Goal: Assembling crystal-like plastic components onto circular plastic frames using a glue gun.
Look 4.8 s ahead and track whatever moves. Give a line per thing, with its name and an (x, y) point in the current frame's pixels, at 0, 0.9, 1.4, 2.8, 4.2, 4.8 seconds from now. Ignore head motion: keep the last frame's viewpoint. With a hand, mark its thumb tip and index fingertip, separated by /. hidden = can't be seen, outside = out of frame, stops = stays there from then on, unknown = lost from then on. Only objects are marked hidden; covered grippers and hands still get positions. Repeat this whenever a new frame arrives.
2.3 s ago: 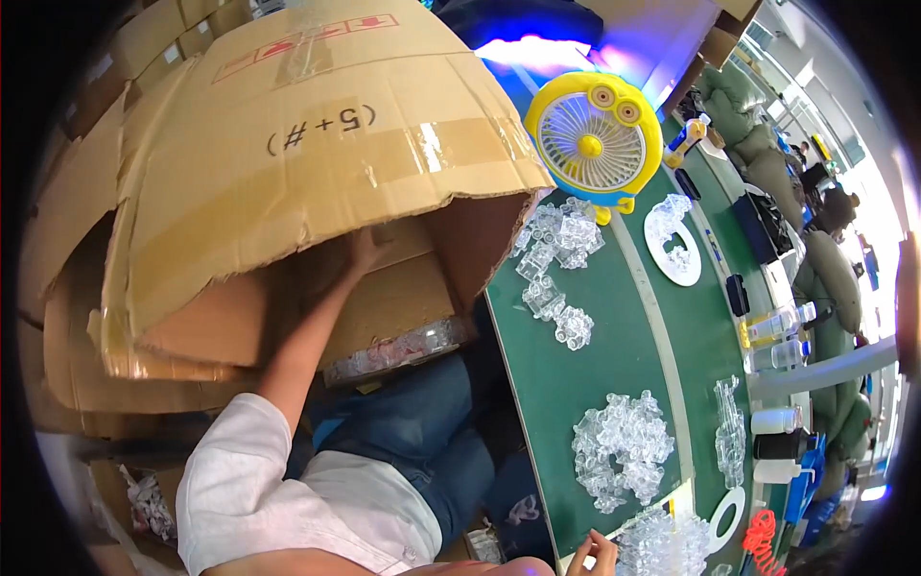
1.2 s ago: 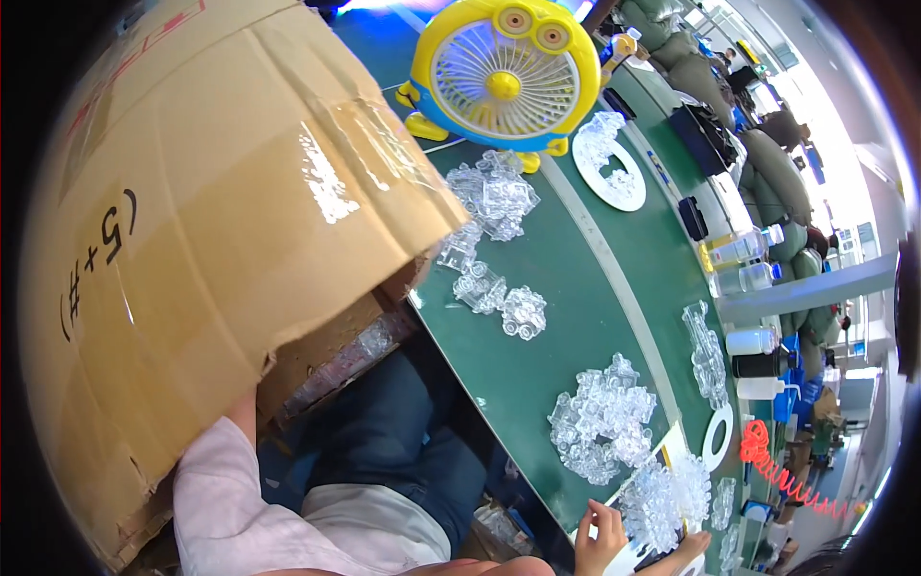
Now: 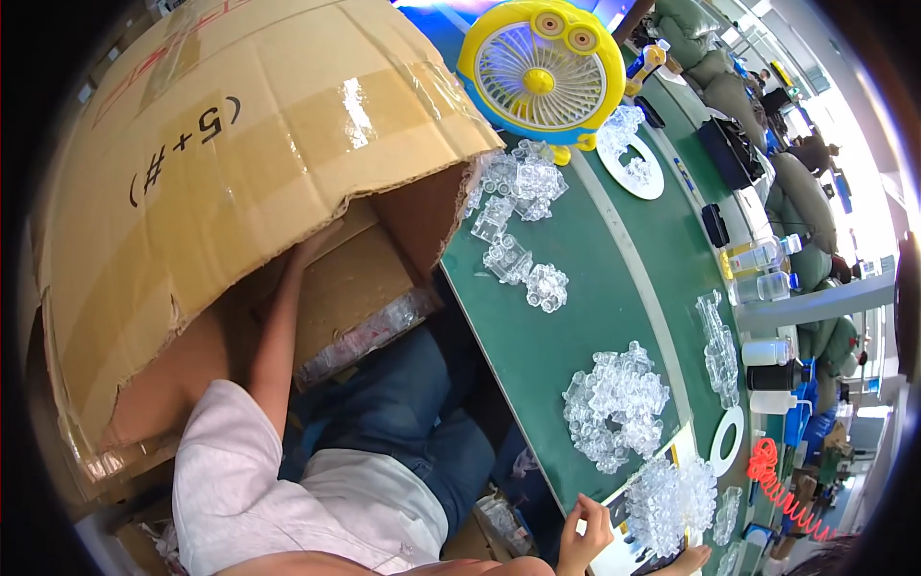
bunch of clear plastic parts: hidden (564, 315) (599, 248) (590, 251) stops
bunch of clear plastic parts: hidden hidden hidden hidden (461, 363) (611, 217)
left hand: (356, 226)/(348, 214) (547, 376)/(560, 342) (596, 285)/(622, 256) (336, 203)/(324, 191) (457, 378)/(493, 331) (625, 245)/(623, 198)
right hand: (586, 511)/(589, 503) (587, 515)/(590, 511) (591, 521)/(595, 515) (614, 522)/(621, 515) (592, 529)/(597, 526) (584, 532)/(591, 528)

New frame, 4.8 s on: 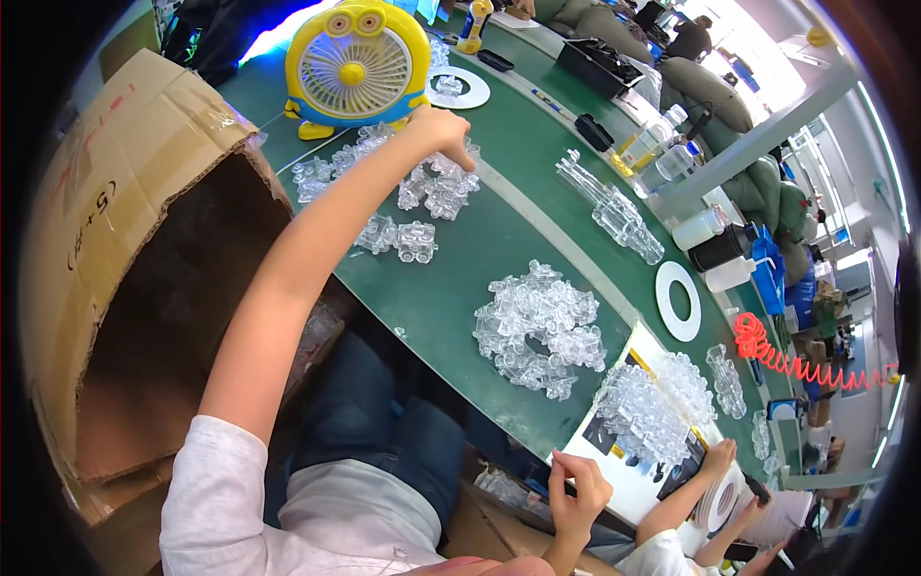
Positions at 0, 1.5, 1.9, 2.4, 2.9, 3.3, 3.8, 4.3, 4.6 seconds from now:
bunch of clear plastic parts: (455, 154) (449, 174) stops
left hand: (471, 170)/(458, 132) (425, 199)/(428, 167) (344, 320)/(351, 294) (228, 501)/(222, 488) (172, 369)/(160, 353) (156, 368)/(149, 351) (164, 429)/(159, 415) (132, 417)/(132, 413) (125, 432)/(129, 432)
right hand: (557, 464)/(560, 457) (559, 462)/(559, 455) (507, 471)/(502, 464) (361, 465)/(346, 466) (376, 470)/(366, 470) (377, 476)/(368, 476) (390, 467)/(380, 466) (400, 459)/(385, 458) (401, 456)/(387, 455)

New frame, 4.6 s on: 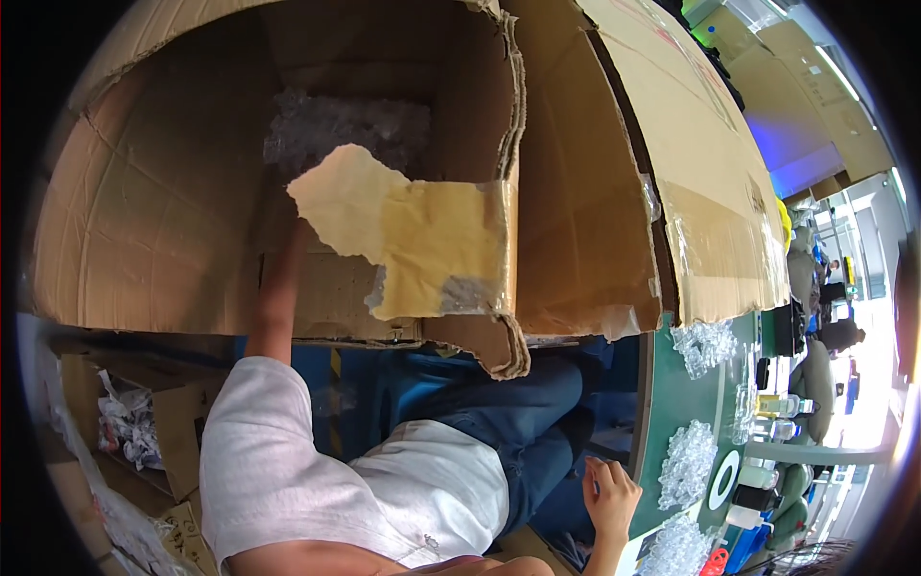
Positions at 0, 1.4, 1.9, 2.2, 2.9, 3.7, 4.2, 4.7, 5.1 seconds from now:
bunch of clear plastic parts: hidden (238, 200) (307, 308) (401, 418) (700, 412) (703, 407) (699, 407) (707, 413) (708, 411)
clear plastic component: hidden hidden hidden hidden hidden hidden (682, 541) (685, 541) (718, 508)
left hand: (313, 184)/(307, 186) (236, 204)/(240, 198) (271, 304)/(290, 289) (366, 393)/(399, 376) (696, 428)/(720, 406) (694, 420)/(714, 395) (701, 416)/(706, 398) (704, 424)/(710, 417) (706, 421)/(715, 417)
right hand: (596, 470)/(594, 464) (589, 467)/(589, 460) (444, 429)/(451, 374) (458, 432)/(465, 373) (711, 497)/(734, 479) (693, 500)/(707, 484) (679, 541)/(696, 539) (683, 541)/(699, 539) (724, 515)/(735, 513)

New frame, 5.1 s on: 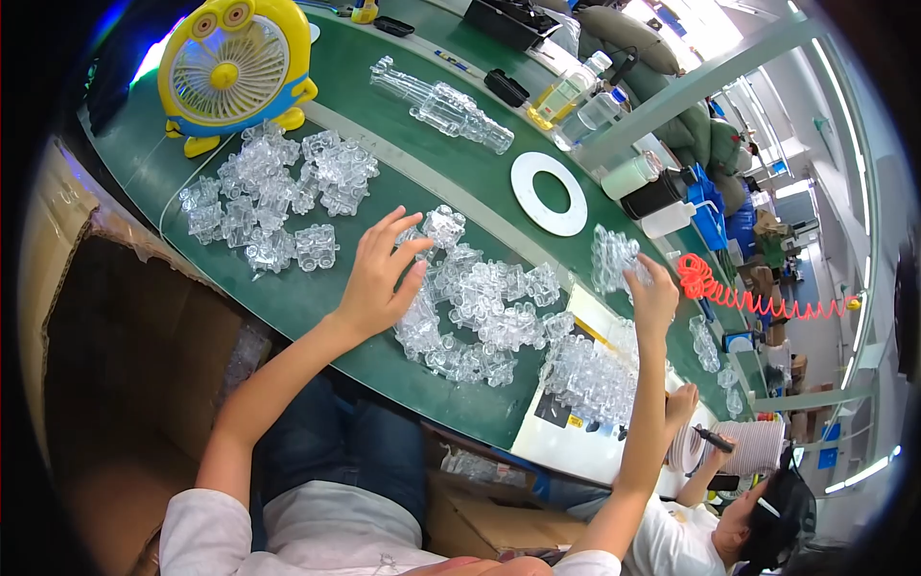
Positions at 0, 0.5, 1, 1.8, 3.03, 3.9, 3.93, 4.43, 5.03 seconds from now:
clear plastic component: (617, 262) (545, 188) (535, 180) (536, 175) (495, 151) stops
clear plastic component: hidden hidden hidden hidden (563, 287) (570, 230) (569, 221) (541, 181) (539, 179)
left hand: (419, 266)/(428, 244) (439, 259)/(445, 247) (369, 323)/(381, 304) (361, 341)/(370, 321) (358, 339)/(366, 321) (361, 344)/(370, 329) (361, 345)/(370, 331) (361, 351)/(370, 340) (371, 347)/(376, 336)
right hand: (628, 273)/(643, 256) (558, 200)/(563, 183) (545, 192)/(548, 176) (538, 185)/(548, 168) (560, 298)/(563, 264) (566, 253)/(579, 232) (562, 237)/(577, 219) (534, 188)/(558, 185) (538, 188)/(562, 174)

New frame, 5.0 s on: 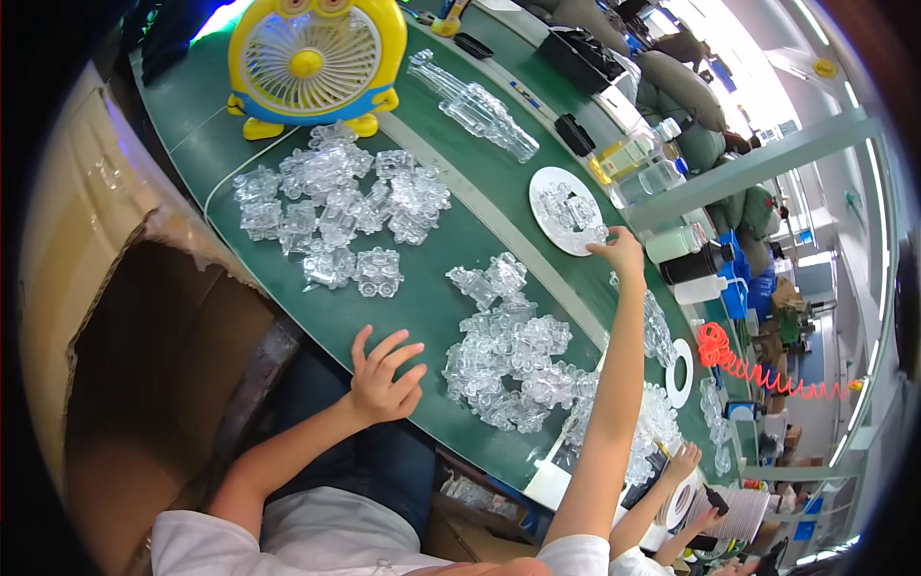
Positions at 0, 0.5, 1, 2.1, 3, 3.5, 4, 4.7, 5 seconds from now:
clear plastic component: (593, 236) (572, 214) stops
clear plastic component: hidden (403, 189) (578, 280) (608, 211) (595, 197) (578, 194) stops
clear plastic component: hidden hidden hidden hidden (469, 285) (469, 285) (477, 281) (584, 333) (588, 336)
left hand: (412, 379)/(420, 370) (415, 378)/(421, 369) (411, 376)/(418, 367) (383, 375)/(397, 367) (385, 382)/(400, 375) (400, 375)/(411, 369) (410, 371)/(418, 365) unknown
right hand: (589, 243)/(612, 232) (422, 211)/(401, 172) (565, 271)/(586, 261) (580, 198)/(608, 195) (567, 193)/(589, 200) (589, 171)/(613, 178) (481, 303)/(477, 267) (574, 343)/(587, 313) (587, 341)/(602, 313)

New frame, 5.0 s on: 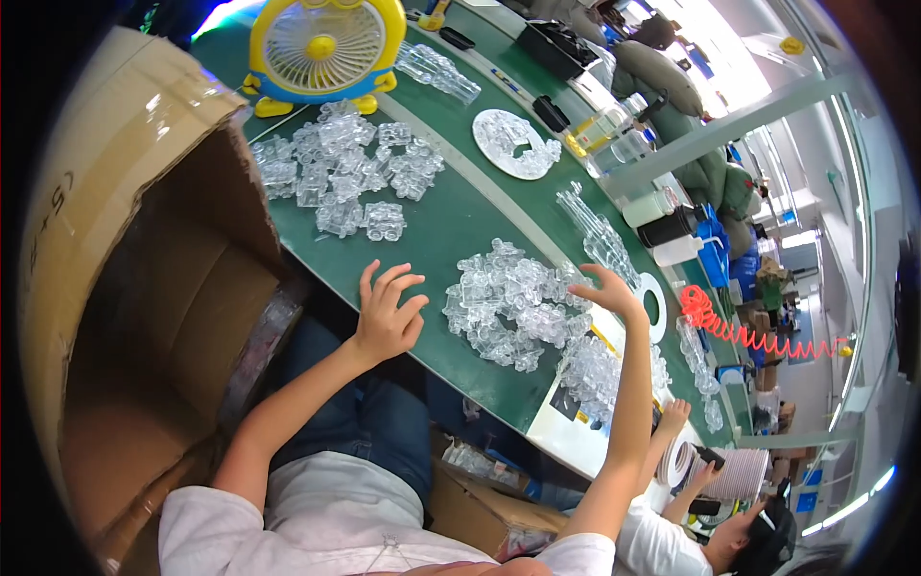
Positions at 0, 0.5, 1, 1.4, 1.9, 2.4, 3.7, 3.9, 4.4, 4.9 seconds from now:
bunch of clear plastic parts: hidden hidden hidden hidden hidden hidden (228, 503) (301, 464) (549, 305) (548, 269)
left hand: (410, 309)/(418, 301) (286, 459)/(293, 442) (138, 441)/(113, 444) (126, 400)/(95, 386) (78, 392)/(78, 393) (117, 383)/(110, 377) (218, 529)/(203, 466) (272, 504)/(283, 404) (546, 339)/(551, 259) (540, 291)/(541, 228)
right hand: (570, 289)/(583, 268) (581, 263)/(587, 249) (548, 248)/(541, 234) (549, 303)/(539, 288) (545, 312)/(536, 296) (549, 310)/(541, 293) (343, 544)/(306, 512) (352, 540)/(324, 474) (551, 344)/(571, 286) (553, 296)/(562, 256)

